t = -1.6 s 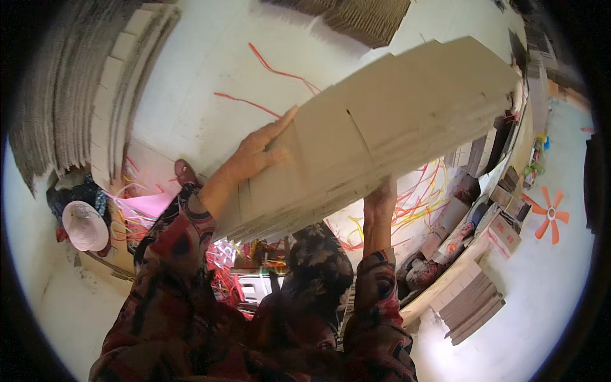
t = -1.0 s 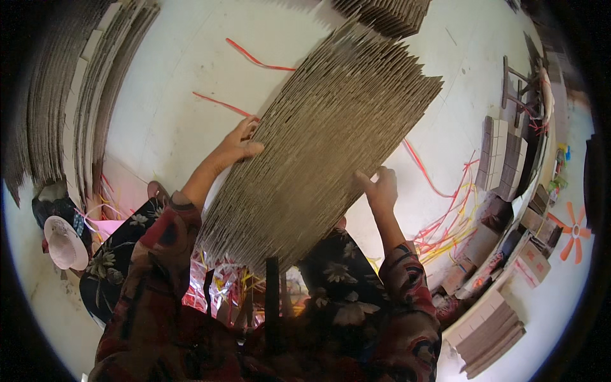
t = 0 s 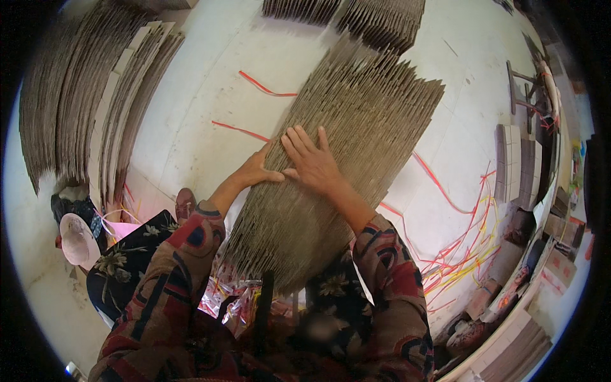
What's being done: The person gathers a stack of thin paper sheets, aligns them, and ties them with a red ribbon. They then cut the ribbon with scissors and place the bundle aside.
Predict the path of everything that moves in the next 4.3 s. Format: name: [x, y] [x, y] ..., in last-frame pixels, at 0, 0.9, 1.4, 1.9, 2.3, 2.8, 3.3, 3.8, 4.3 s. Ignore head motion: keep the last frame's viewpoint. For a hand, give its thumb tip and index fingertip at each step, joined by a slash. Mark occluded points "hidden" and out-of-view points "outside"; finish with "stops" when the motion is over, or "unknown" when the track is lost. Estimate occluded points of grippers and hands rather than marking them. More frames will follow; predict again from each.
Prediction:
left hand: [283, 176]/[278, 136] [269, 179]/[267, 145] [260, 161]/[259, 126] [283, 171]/[281, 125] [261, 155]/[257, 115] [276, 182]/[268, 141] [282, 187]/[263, 133] [273, 175]/[259, 126] [289, 173]/[272, 122]
right hand: [286, 172]/[285, 137] [286, 173]/[287, 138] [285, 174]/[288, 139] [286, 172]/[289, 141] [287, 173]/[294, 143] [289, 170]/[292, 140] [298, 177]/[306, 144] [297, 176]/[300, 148] [298, 169]/[302, 149]

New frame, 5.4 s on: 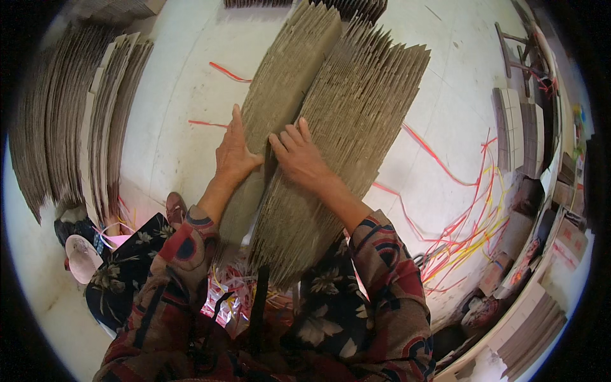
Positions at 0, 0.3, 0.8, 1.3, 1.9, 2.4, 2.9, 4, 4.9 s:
thick stack of flat cardboard sheets: [313, 138] [314, 137] [312, 141] [299, 136] [298, 137] [292, 136] [295, 140] [283, 157] [297, 49]
left hand: [261, 154]/[233, 104] [272, 153]/[244, 109] [286, 180]/[260, 123] [258, 167]/[235, 112] [260, 167]/[236, 112] [259, 167]/[237, 112] [259, 167]/[233, 112] [227, 190]/[222, 156] outside
right hand: [282, 155]/[276, 137] [285, 150]/[277, 137] [355, 159]/[373, 147] [344, 156]/[373, 139] [355, 162]/[374, 134] [328, 166]/[345, 138] [350, 169]/[373, 148] [309, 207]/[336, 164] outside

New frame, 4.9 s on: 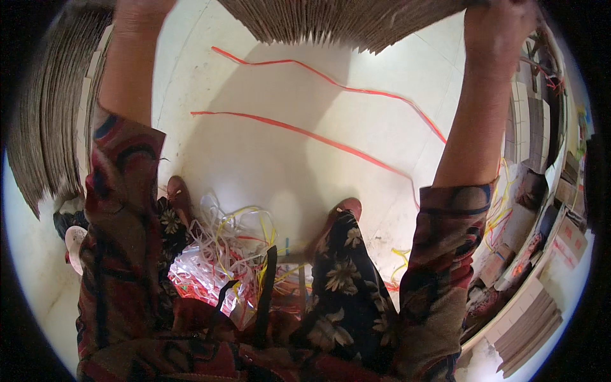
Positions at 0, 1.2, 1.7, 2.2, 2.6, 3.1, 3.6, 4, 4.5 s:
thick stack of flat cardboard sheets: [329, 17] [283, 25] [319, 28] [315, 73] [348, 129] [316, 124] [319, 130] [318, 137] [316, 149]

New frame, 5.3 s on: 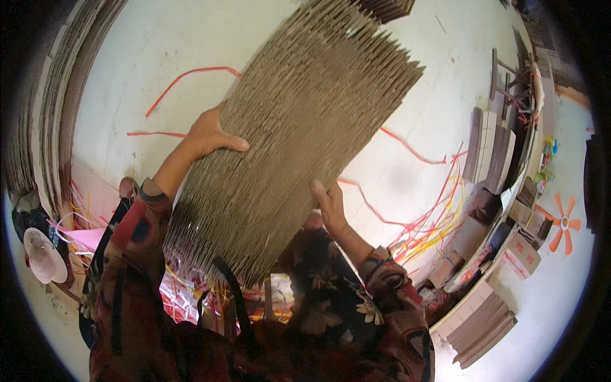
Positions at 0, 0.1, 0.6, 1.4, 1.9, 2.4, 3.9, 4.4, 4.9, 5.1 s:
right hand: [317, 182]/[317, 171] [314, 182]/[315, 171] [347, 172]/[359, 156] [347, 176]/[373, 154] [354, 168]/[374, 150] [351, 172]/[379, 144] [357, 169]/[372, 144] [352, 166]/[377, 139] [365, 150]/[381, 136] [375, 136]/[390, 125]

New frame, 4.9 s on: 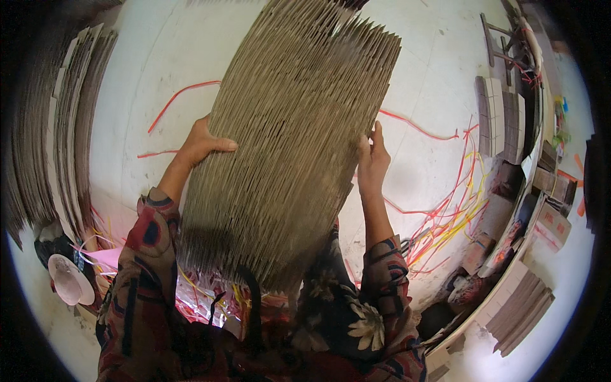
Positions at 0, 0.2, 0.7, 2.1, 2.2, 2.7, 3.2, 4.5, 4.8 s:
right hand: [364, 138]/[378, 122] [373, 123]/[387, 109] [395, 70]/[403, 72] [391, 64]/[396, 57] [392, 63]/[395, 54] [383, 56]/[386, 57] [370, 53]/[380, 50] [368, 48]/[348, 20] [356, 46]/[344, 30]

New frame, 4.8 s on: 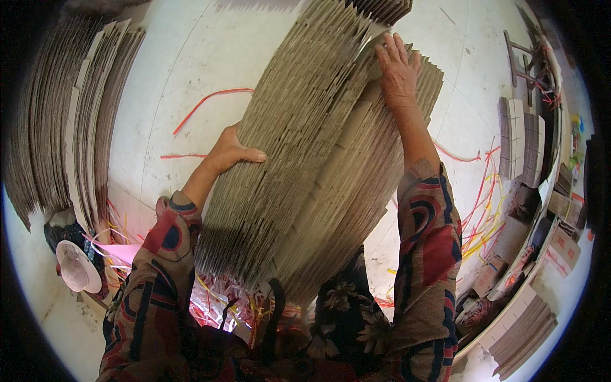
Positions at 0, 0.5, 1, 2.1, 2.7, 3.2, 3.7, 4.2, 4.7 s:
thick stack of flat cardboard sheets: [315, 158] [314, 154] [314, 154] [315, 157] [317, 161] [322, 168] [307, 157] [305, 170] [300, 169]
thin bunch of cardboard sheets: hidden hidden hidden hidden hidden [259, 116] [256, 125] [179, 39] [92, 132]
left hand: [263, 156]/[262, 124] [263, 157]/[261, 122] [265, 155]/[261, 121] [266, 149]/[262, 127] [266, 149]/[262, 126] [258, 145]/[249, 121] [253, 154]/[244, 129] [156, 92]/[160, 48] [104, 119]/[97, 97]
right hand: [388, 64]/[377, 46] [385, 54]/[361, 32] [373, 48]/[354, 22] [365, 47]/[335, 20] [363, 43]/[348, 25] [352, 44]/[346, 37] [253, 195]/[236, 150] [269, 193]/[269, 159] [265, 194]/[265, 161]

